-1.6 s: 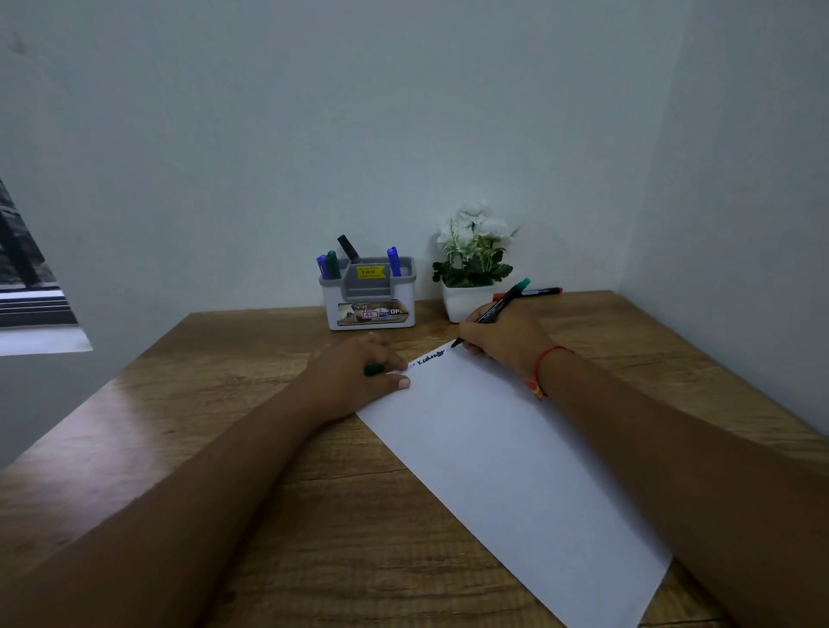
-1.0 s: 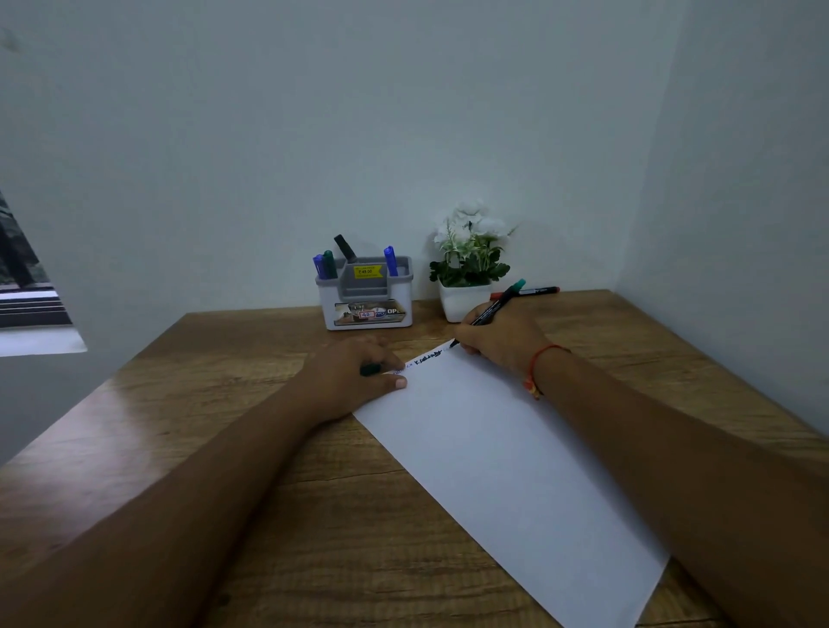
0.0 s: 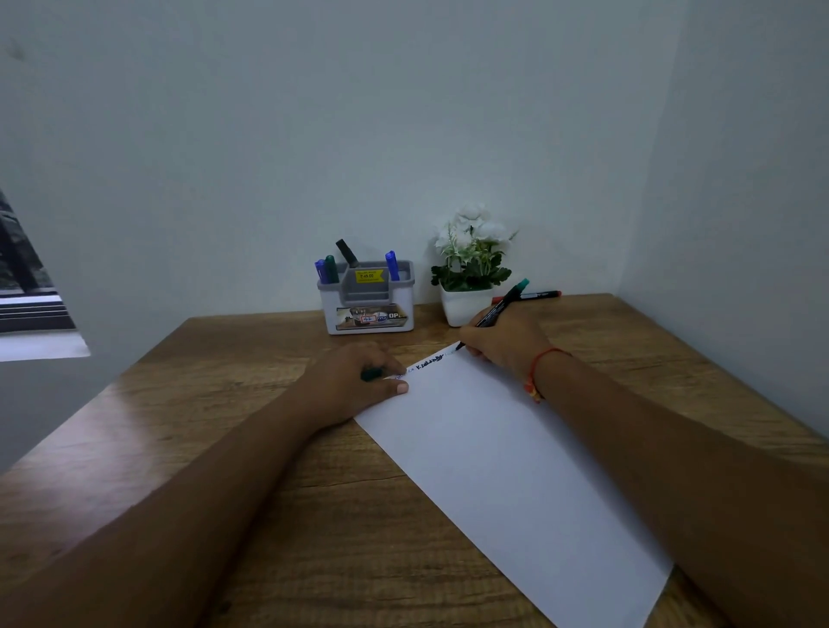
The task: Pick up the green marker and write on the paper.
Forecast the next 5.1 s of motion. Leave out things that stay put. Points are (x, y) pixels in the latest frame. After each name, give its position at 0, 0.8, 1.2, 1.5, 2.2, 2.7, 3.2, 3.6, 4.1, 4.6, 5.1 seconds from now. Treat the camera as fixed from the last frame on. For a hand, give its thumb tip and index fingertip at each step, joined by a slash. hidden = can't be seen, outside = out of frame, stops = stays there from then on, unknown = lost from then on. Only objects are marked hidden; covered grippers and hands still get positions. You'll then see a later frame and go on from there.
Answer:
green marker: (496, 312) (500, 311) (501, 311) (488, 293) (485, 297) (488, 288) (463, 301) (443, 296) (441, 299) (443, 299) (443, 307)
green marker cap: (372, 374) (372, 374) (372, 373) (372, 374) (372, 374) (362, 377) (371, 359) (348, 326) (364, 321) (375, 316) (390, 316)
left hand: (408, 382)/(410, 370) (408, 383)/(409, 369) (407, 383)/(408, 372) (407, 383)/(408, 370) (407, 382)/(408, 371) (368, 348)/(368, 341) (370, 360)/(371, 351) (347, 315)/(349, 305) (356, 308)/(363, 314) (363, 307)/(371, 310) (373, 319)/(374, 317)
right hand: (463, 332)/(472, 348) (469, 330)/(477, 341) (475, 328)/(479, 333) (460, 314)/(465, 323) (467, 322)/(469, 317) (463, 308)/(463, 306) (447, 310)/(446, 306) (428, 302)/(421, 298) (429, 304)/(421, 300) (428, 304)/(421, 299) (424, 300)/(416, 309)

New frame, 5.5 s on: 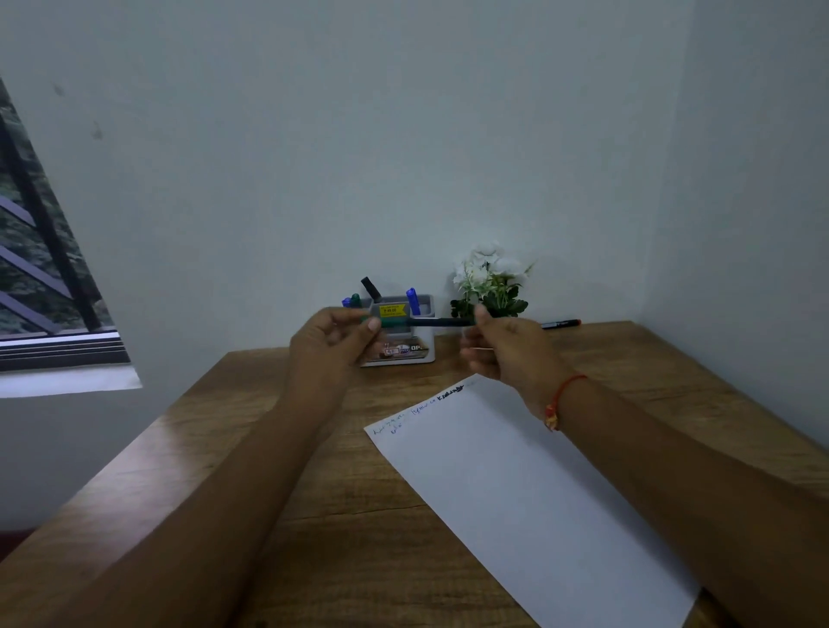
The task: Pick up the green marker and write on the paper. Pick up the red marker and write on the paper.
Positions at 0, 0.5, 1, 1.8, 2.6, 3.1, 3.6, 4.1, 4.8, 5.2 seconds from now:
green marker: (434, 322) (359, 282) (382, 310) stops
green marker cap: (392, 322) (338, 264) (357, 284) (381, 309) stops
red marker: (556, 325) (556, 325) (556, 325) (556, 325) (521, 329) (544, 349) (445, 340) (429, 363) (503, 308) (499, 325)
red marker cap: (522, 328) (522, 328) (522, 328) (522, 328) (516, 329) (533, 349) (432, 334) (419, 358) hidden hidden
left hand: (374, 326)/(371, 317) (347, 264)/(335, 257) (383, 295)/(381, 296) (396, 381)/(384, 363) (434, 391)/(418, 347) (433, 388)/(418, 343) (420, 353)/(424, 338) (406, 342)/(427, 354) (379, 371)/(391, 368) (396, 403)/(395, 401)
right hand: (472, 310)/(463, 337) (460, 352)/(478, 370) (458, 355)/(472, 366) (524, 346)/(535, 338) (518, 339)/(526, 328) (552, 350)/(552, 346) (448, 338)/(442, 360) (428, 359)/(416, 371) (476, 330)/(465, 344) (470, 337)/(464, 351)

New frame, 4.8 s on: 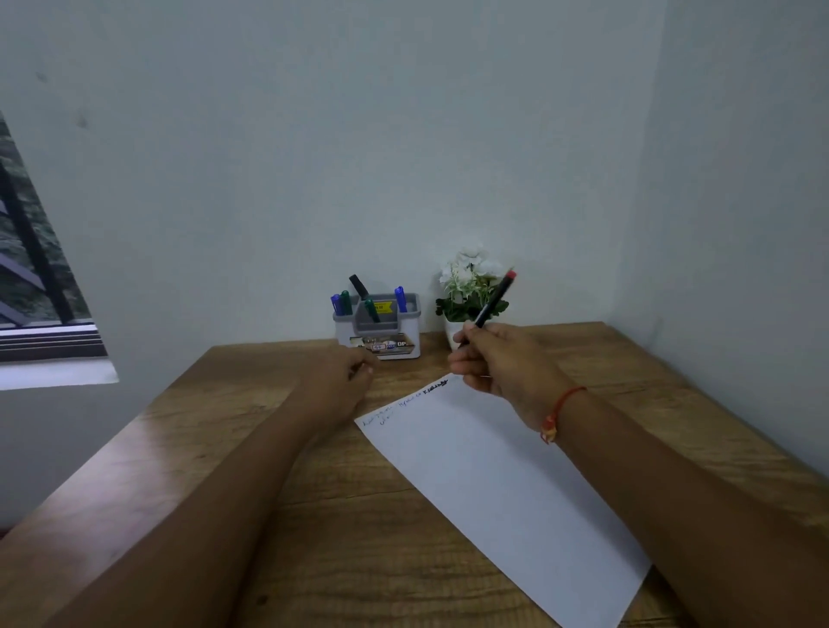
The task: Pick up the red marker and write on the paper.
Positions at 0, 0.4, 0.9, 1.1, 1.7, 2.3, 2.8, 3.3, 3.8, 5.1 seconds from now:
red marker: (488, 307) (485, 322) (506, 322) (500, 326) (410, 387) (409, 392) (413, 389) (414, 387) (417, 384) (420, 387)
left hand: (369, 365)/(380, 363) (384, 396)/(383, 394) (389, 400)/(390, 398) (385, 397)/(390, 394) (375, 412)/(395, 400) (372, 419)/(391, 400) (373, 418)/(390, 399) (371, 418)/(390, 399) (372, 419)/(388, 393) (375, 418)/(385, 395)
right hand: (462, 327)/(452, 340) (457, 334)/(450, 347) (484, 332)/(480, 349) (477, 336)/(473, 353) (384, 409)/(386, 414) (382, 415)/(386, 428) (387, 415)/(389, 428) (388, 413)/(392, 429) (391, 407)/(400, 428) (394, 410)/(397, 415)

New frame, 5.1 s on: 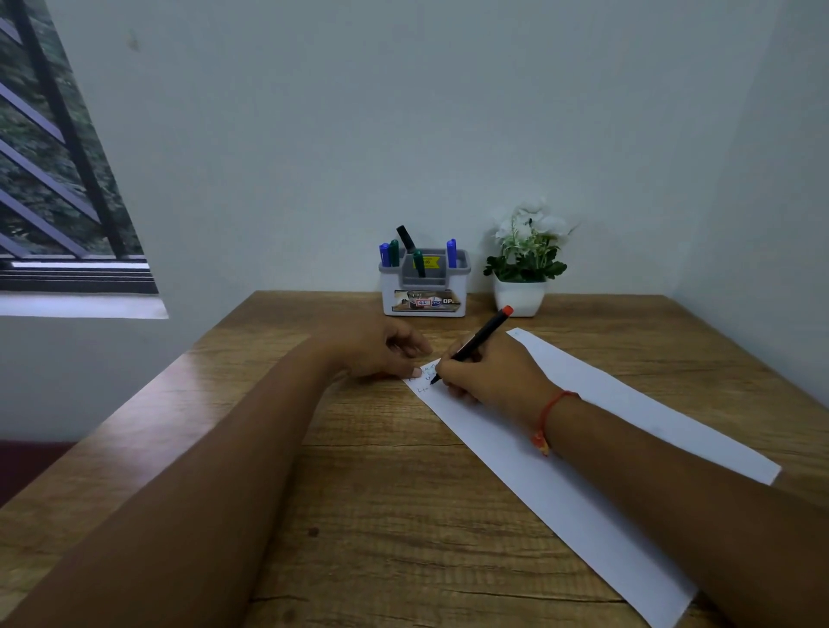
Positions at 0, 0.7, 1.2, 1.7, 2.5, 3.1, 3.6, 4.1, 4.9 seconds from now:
red marker: (473, 344) (474, 342) (477, 341) (481, 339) (509, 322) (500, 325) (513, 293) stops
red marker cap: hidden hidden hidden hidden hidden (410, 363) (428, 313) (433, 297) (438, 294)
left hand: (420, 372)/(431, 350) (419, 370)/(432, 350) (419, 370)/(432, 350) (420, 371)/(432, 350) (420, 370)/(425, 346) (412, 366)/(419, 357) (427, 323)/(436, 300) (418, 286)/(430, 296) (425, 293)/(437, 293)
right hand: (442, 365)/(444, 371) (443, 367)/(445, 374) (449, 364)/(451, 376) (449, 364)/(451, 370) (466, 332)/(465, 331) (472, 324)/(471, 329) (510, 278)/(491, 291) (510, 277)/(491, 294) (509, 277)/(493, 286)

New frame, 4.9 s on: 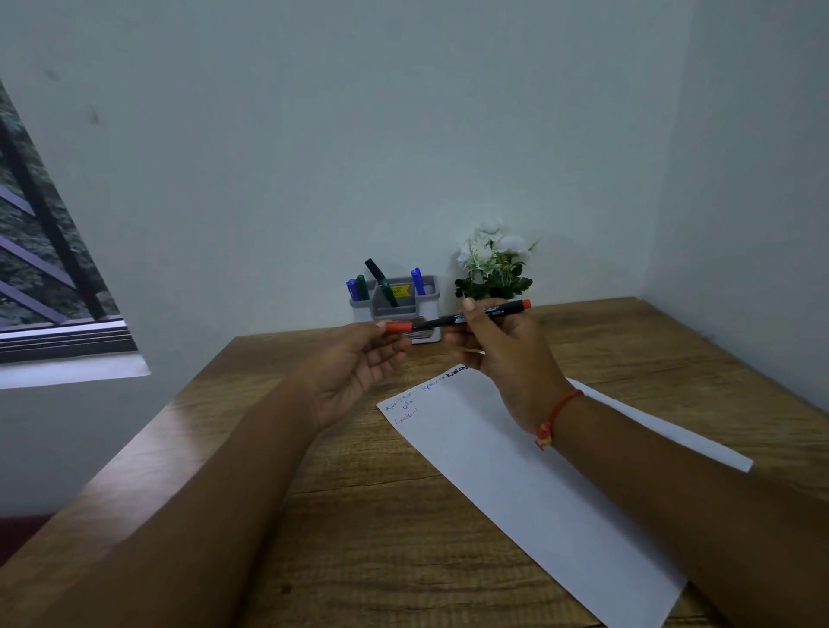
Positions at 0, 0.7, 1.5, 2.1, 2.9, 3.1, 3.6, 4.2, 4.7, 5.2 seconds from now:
red marker: (469, 316) (468, 326) (459, 320) (407, 252) (432, 283) stops
red marker cap: (399, 326) (424, 332) (421, 325) (382, 244) (432, 280) stops
white sheet of paper: (534, 483) (534, 483) (534, 483) (534, 483) (534, 483) (534, 483) (534, 483) (519, 463) (511, 469) (502, 454)
left hand: (388, 326)/(401, 324) (414, 343)/(417, 331) (411, 334)/(413, 320) (376, 242)/(363, 224) (439, 272)/(432, 272) (448, 289)/(431, 269) (426, 359)/(411, 330) (422, 397)/(399, 363) (426, 397)/(392, 371) (420, 385)/(391, 369)
right hand: (465, 302)/(451, 313) (460, 309)/(463, 319) (475, 300)/(463, 317) (468, 317)/(479, 320) (461, 332)/(473, 335) (459, 334)/(470, 337) (468, 332)/(480, 333) (499, 386)/(518, 367) (473, 387)/(492, 348) (475, 367)/(500, 360)

